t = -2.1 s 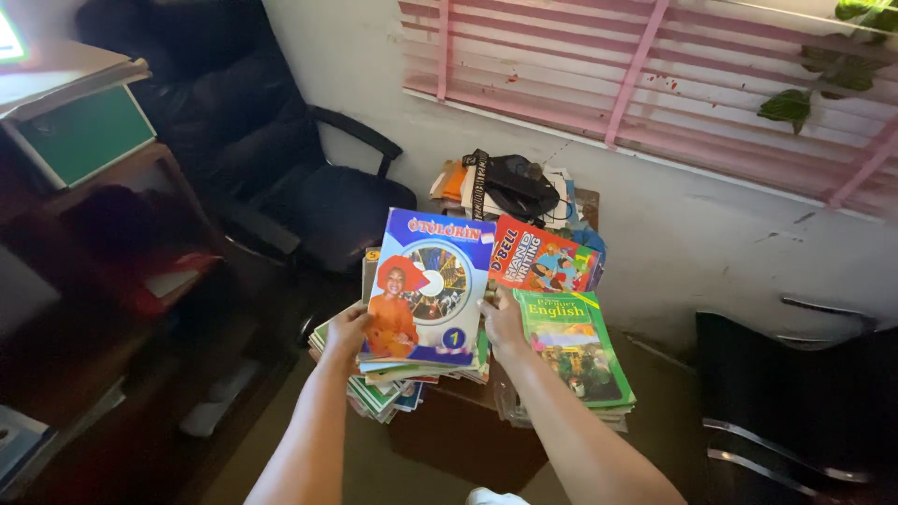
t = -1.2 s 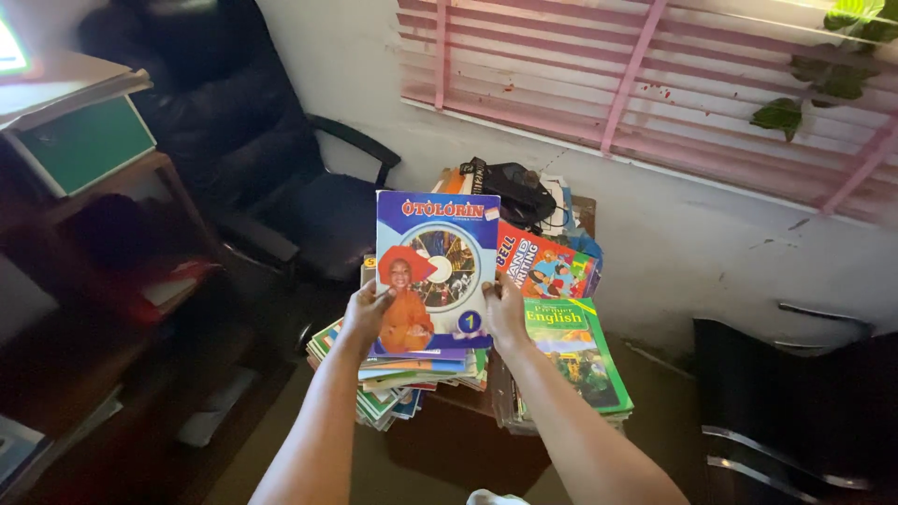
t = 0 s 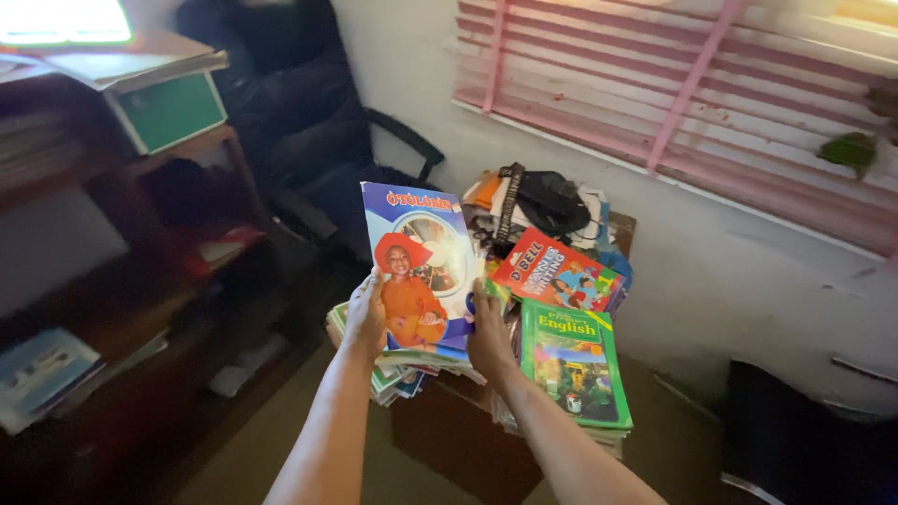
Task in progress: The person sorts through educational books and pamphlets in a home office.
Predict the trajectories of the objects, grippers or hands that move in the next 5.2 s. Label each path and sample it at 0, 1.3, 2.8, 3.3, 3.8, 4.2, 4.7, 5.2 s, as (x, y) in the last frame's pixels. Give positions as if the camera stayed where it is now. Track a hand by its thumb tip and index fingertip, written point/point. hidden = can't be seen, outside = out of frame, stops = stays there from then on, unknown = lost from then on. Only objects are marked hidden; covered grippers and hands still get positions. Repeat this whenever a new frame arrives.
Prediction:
blue Otolorin textbook: (420, 271) (243, 272) (149, 325) (168, 324) (149, 341) (163, 342) (91, 370) (26, 392)
second blue Otolorin textbook: (42, 376) (42, 376) (42, 376) (42, 376) (59, 368) (30, 385) (1, 402) (11, 410)
left hand: (378, 269)/(396, 267) (236, 310)/(221, 323) (155, 374)/(148, 375) (129, 367)/(122, 360) (96, 367)/(82, 366) (74, 413)/(65, 423) (32, 439)/(47, 450) (66, 443)/(78, 452)
right hand: (479, 337)/(478, 281) (283, 327)/(285, 332) (188, 356)/(189, 358) (202, 352)/(196, 358) (183, 371)/(183, 377) (187, 379)/(182, 380) (150, 400)/(147, 406) (66, 438)/(60, 414)

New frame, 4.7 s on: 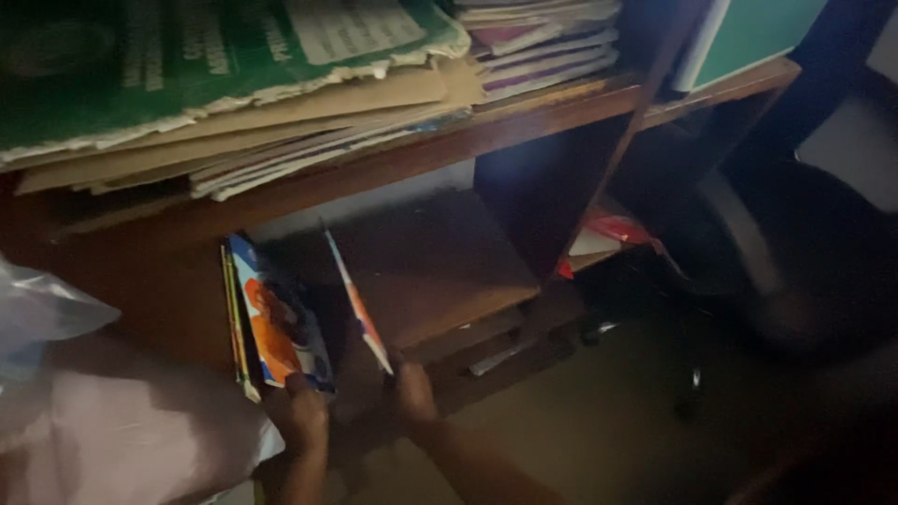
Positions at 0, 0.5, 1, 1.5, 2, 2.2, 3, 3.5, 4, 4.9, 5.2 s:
blue Otolorin textbook: (358, 302) (299, 313) (294, 320) (288, 313) (285, 308) (286, 303) (303, 336) (340, 301) (299, 319) (312, 325) (295, 328)
second blue Otolorin textbook: (278, 316) (284, 319) (279, 324) (282, 322) (287, 328) (288, 330) (306, 340) (335, 307) (302, 322) (301, 328) (291, 332)
green Otolorin textbook: (240, 320) (240, 320) (258, 323) (269, 323) (273, 331) (275, 333) (281, 344) (291, 325) (286, 324) (288, 330) (275, 335)
left hand: (292, 374)/(299, 389) (315, 384)/(321, 395) (321, 392)/(278, 393) (313, 371)/(286, 389) (304, 364)/(294, 395) (304, 353)/(290, 386) (322, 390)/(290, 397) (314, 382)/(303, 375) (320, 359)/(307, 374) (312, 354)/(288, 382) (304, 361)/(291, 399)
right hand: (403, 374)/(394, 372) (322, 398)/(323, 358) (315, 390)/(326, 341) (296, 388)/(305, 346) (306, 381)/(313, 339) (312, 372)/(317, 332) (332, 403)/(331, 346) (348, 360)/(350, 345) (322, 349)/(329, 342) (326, 371)/(321, 352) (312, 365)/(308, 342)

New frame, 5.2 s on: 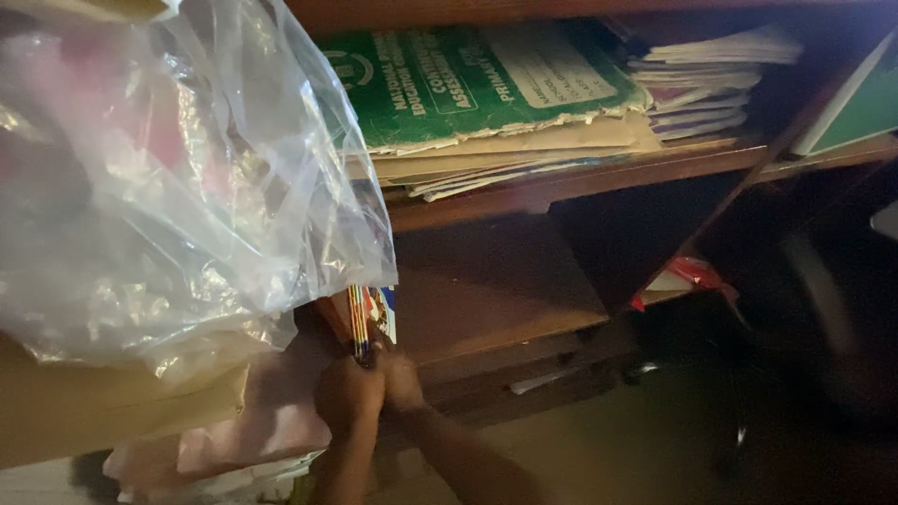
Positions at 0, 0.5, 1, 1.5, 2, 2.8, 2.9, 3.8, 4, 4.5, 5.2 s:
blue Otolorin textbook: (376, 316) (379, 321) (370, 303) (349, 313) stops
left hand: (380, 346)/(361, 377) (404, 367)/(364, 371) (419, 360)/(372, 354) (494, 330)/(466, 304) (755, 362)/(701, 303) outside outside outside outside outside outside
right hand: (377, 352)/(373, 330) (387, 381)/(397, 325) (413, 360)/(440, 309) (503, 366)/(513, 318) (766, 441)/(792, 355) outside outside outside outside outside unknown

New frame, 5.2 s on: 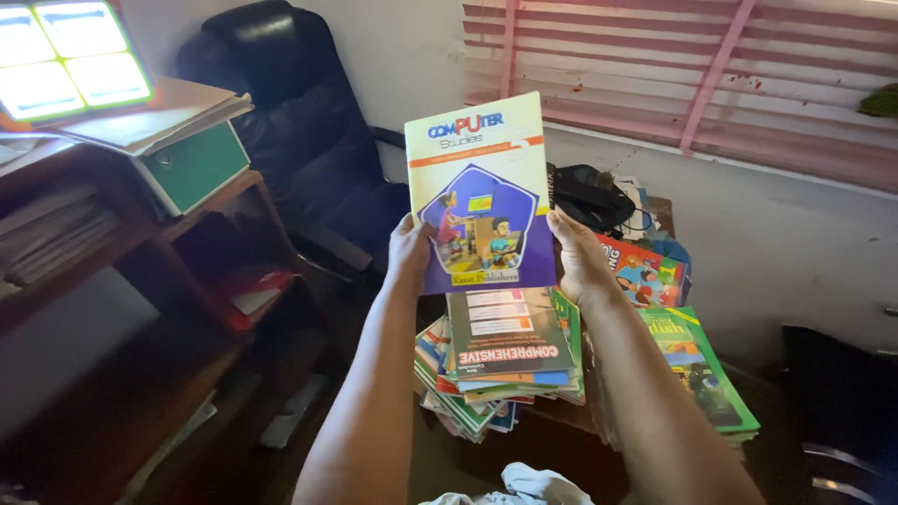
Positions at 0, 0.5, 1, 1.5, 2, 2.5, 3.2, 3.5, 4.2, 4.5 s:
Computer Studies textbook: (480, 195) (400, 245) (403, 264) (417, 251) (305, 239) (70, 169) outside outside outside outside
left hand: (432, 229)/(437, 214) (427, 236)/(457, 240) (416, 252)/(437, 266) (376, 268)/(394, 287) (285, 304)/(299, 309) (111, 289)/(127, 291) outside outside outside outside
right hand: (551, 216)/(533, 213) (485, 240)/(469, 251) (505, 252)/(491, 265) (460, 271)/(457, 252) (383, 287)/(379, 252) (194, 216)/(187, 187) (30, 140)/(13, 121) (41, 146)/(23, 142) (65, 163)/(47, 154) (62, 153)/(47, 148)

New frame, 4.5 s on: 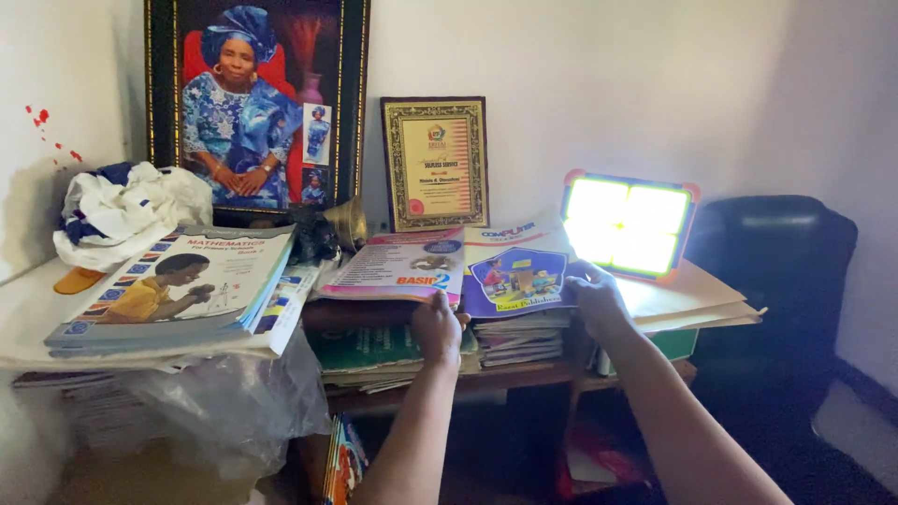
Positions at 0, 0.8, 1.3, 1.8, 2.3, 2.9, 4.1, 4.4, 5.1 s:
Computer Studies textbook: (516, 267) (521, 226) (399, 168) (18, 255) (237, 240) (379, 215) (395, 274) (387, 238) (507, 219)
left hand: (439, 289)/(456, 308) (469, 297)/(497, 303) (363, 274)/(371, 259) (13, 349)/(17, 334) (175, 320)/(190, 307) (264, 324)/(281, 315) (315, 320)/(335, 328) (332, 331)/(339, 321) (392, 313)/(388, 278)
right hand: (566, 275)/(559, 267) (565, 226)/(558, 213) (477, 219)/(484, 166) (287, 272)/(279, 293) (289, 251)/(293, 263) (410, 238)/(415, 230) (449, 271)/(443, 271) (447, 270)/(446, 258) (549, 248)/(551, 242)

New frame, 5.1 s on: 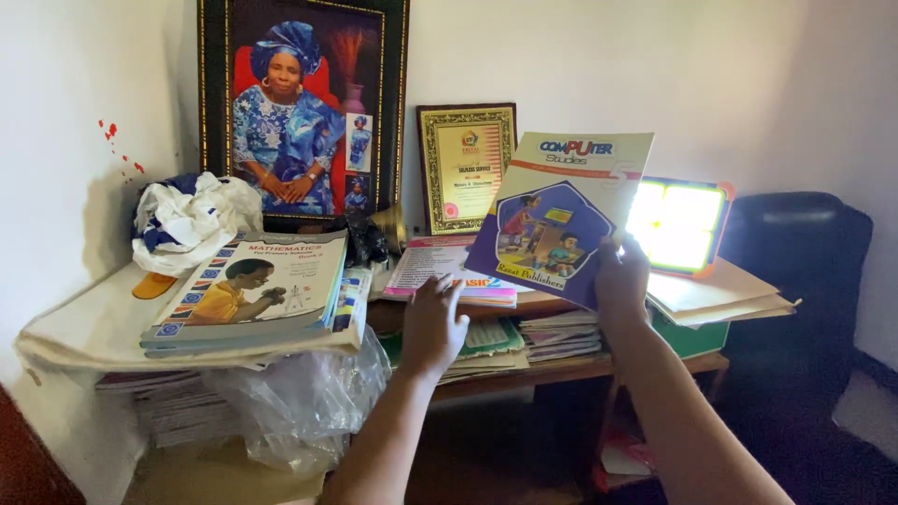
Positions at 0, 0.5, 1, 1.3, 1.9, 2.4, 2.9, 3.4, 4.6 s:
Computer Studies textbook: (561, 215) (582, 217) (585, 218) (596, 213) (593, 214) (618, 195) (620, 195) (632, 196) (446, 261)
pink Basic 2 book: (446, 271) (449, 275) (465, 283) (463, 285) (464, 284) (469, 252) (384, 197) (447, 252) (185, 90)
orange and blue handwriting book: hidden hidden hidden hidden hidden (477, 289) (477, 289) (485, 287) (211, 218)
left hand: (462, 303)/(457, 271) (455, 304)/(459, 291) (472, 332)/(473, 317) (471, 334)/(472, 317) (474, 318)/(471, 322) (447, 266)/(445, 264) (366, 229)/(363, 225) (446, 269)/(449, 260) (202, 301)/(221, 305)
right hand: (604, 240)/(604, 234) (625, 238)/(623, 229) (627, 240)/(624, 232) (634, 236)/(633, 228) (633, 238)/(631, 227) (648, 229)/(648, 224) (647, 231)/(648, 225) (654, 233)/(653, 232) (482, 240)/(484, 241)

